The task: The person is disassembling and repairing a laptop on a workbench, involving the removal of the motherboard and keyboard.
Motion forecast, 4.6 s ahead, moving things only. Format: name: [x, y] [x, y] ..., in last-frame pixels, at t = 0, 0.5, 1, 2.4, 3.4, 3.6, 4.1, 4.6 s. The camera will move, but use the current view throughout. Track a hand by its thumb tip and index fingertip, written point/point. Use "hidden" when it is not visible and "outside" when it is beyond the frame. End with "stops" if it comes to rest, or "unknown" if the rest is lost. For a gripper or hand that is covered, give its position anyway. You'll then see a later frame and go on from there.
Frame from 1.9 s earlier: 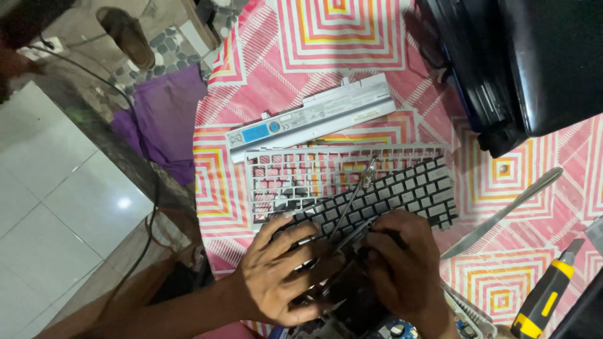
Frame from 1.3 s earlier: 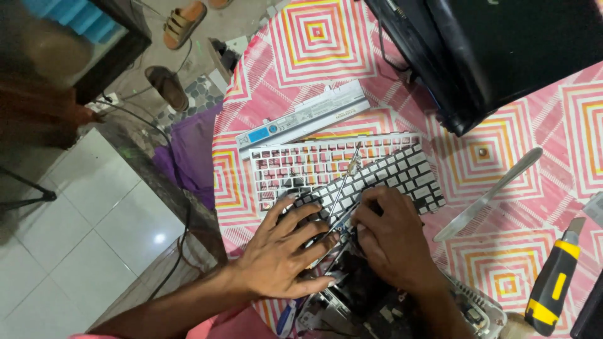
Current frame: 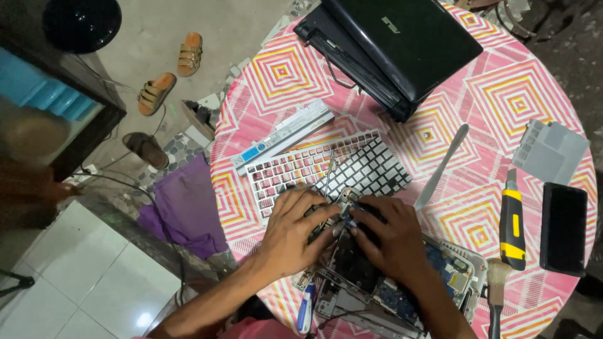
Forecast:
left hand: [336, 228]/[340, 210] [342, 205]/[346, 195] [344, 210]/[343, 201] [345, 200]/[334, 207] [346, 198]/[337, 204] [346, 197]/[338, 205] [344, 194]/[338, 207] [338, 254]/[338, 235]
right hand: [355, 229]/[353, 211] [351, 221]/[350, 203] [358, 213]/[356, 205] [357, 211]/[356, 199] [347, 216]/[348, 202] stops

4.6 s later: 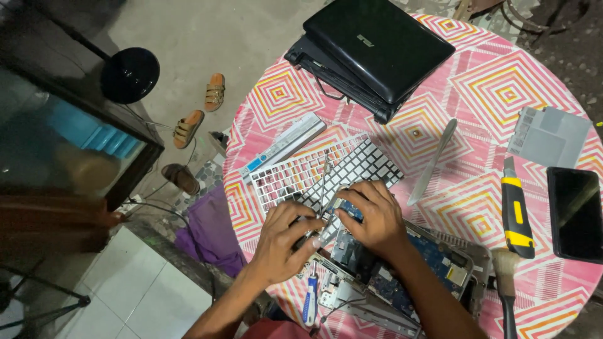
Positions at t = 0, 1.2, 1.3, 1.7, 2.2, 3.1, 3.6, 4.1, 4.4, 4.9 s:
open laptop chassis with blue motherboard: [388, 262] [395, 266] [397, 265] [393, 258] [385, 256] [385, 250] [386, 247] [378, 245] stops
left hand: [321, 239]/[324, 225] [316, 262]/[317, 246] [315, 261]/[318, 243] [316, 265]/[321, 245] [311, 259]/[316, 245] [314, 253]/[312, 236] [318, 252]/[314, 235] [332, 247]/[324, 221] [341, 242]/[329, 208] [341, 245]/[334, 212]
right hand: [336, 208]/[338, 195] [344, 223]/[330, 219] [343, 222]/[333, 219] [331, 225]/[332, 220] [330, 223]/[332, 217] [331, 221]/[320, 223] [362, 198]/[353, 192] [351, 203]/[345, 195] stops

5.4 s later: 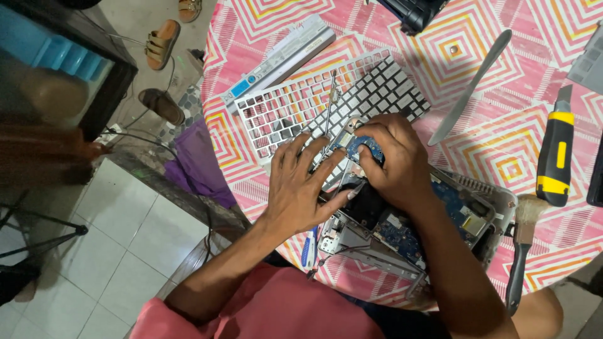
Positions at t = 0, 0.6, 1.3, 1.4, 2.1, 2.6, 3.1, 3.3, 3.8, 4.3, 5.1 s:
left hand: [352, 192]/[344, 152] [356, 195]/[339, 146] [354, 192]/[346, 151] [355, 193]/[346, 151] [352, 189]/[345, 150] [353, 190]/[346, 149] [352, 188]/[343, 143] stops

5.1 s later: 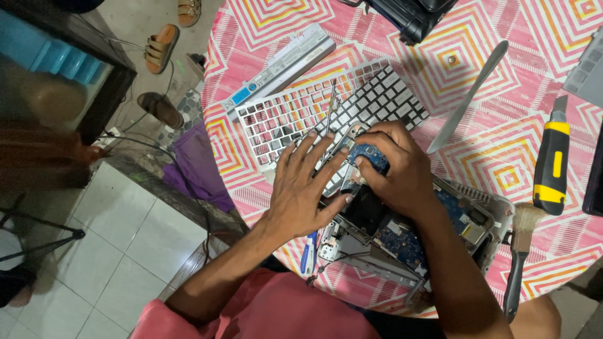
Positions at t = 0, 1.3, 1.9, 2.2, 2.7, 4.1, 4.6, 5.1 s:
left hand: [351, 194]/[344, 148] [347, 192]/[348, 153] [344, 192]/[344, 150] [345, 193]/[347, 150] [345, 192]/[344, 151] [349, 192]/[350, 155] [345, 189]/[342, 149] [352, 195]/[353, 157]
right hand: [361, 159]/[358, 142] [362, 159]/[355, 141] [362, 158]/[356, 138] [363, 158]/[357, 144] [365, 157]/[362, 143] [363, 158]/[360, 143] [369, 153]/[358, 140] [380, 145]/[367, 132]

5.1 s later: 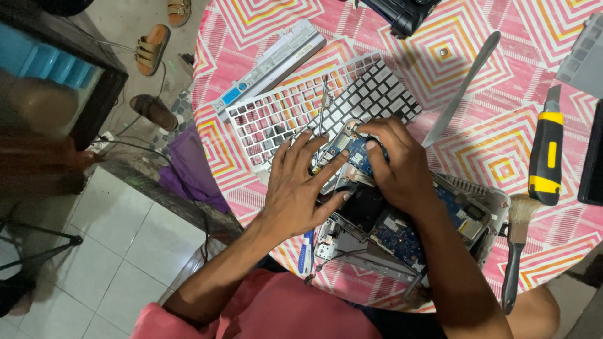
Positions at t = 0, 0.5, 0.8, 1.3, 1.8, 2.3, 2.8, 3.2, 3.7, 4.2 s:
open laptop chassis with blue motherboard: [391, 200] [387, 196] [393, 204] [381, 204] [382, 203] [371, 205] [366, 207] [369, 206] [379, 204] [389, 191]
left hand: [347, 192]/[347, 153] [361, 201]/[351, 160] [374, 216]/[378, 160] [386, 223]/[397, 173] [389, 229]/[404, 193] [393, 270]/[408, 242] [388, 269]/[404, 242] [397, 268]/[408, 238] [396, 268]/[406, 239] [386, 278]/[396, 252]
right hand: [374, 140]/[361, 127] [459, 149]/[450, 140] [482, 254]/[479, 245] [477, 258]/[470, 252] [478, 253]/[475, 244] [492, 258]/[487, 251] [452, 296]/[467, 283] [428, 284]/[451, 272] [442, 287]/[452, 270] [471, 336]/[491, 321]

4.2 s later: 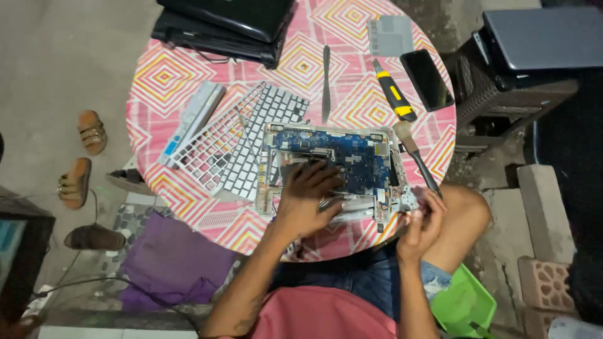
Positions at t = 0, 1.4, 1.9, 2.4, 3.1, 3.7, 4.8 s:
open laptop chassis with blue motherboard: [325, 168] [339, 165] [329, 166] stops
long screwdriver with blue and white handle: [288, 235] [288, 235] [281, 237] [254, 236] [266, 267] [345, 288] [417, 201]
left hand: [345, 205]/[341, 183] [302, 178]/[303, 164] [220, 224]/[226, 206] [228, 217]/[229, 204] [269, 241]/[271, 255] outside/[343, 291] [309, 228]/[312, 226]
right hand: [418, 211]/[424, 196] [457, 224]/[460, 228] [275, 267]/[283, 239] [255, 274]/[243, 267] [277, 312]/[268, 291] [328, 248]/[320, 256] [364, 210]/[349, 218]

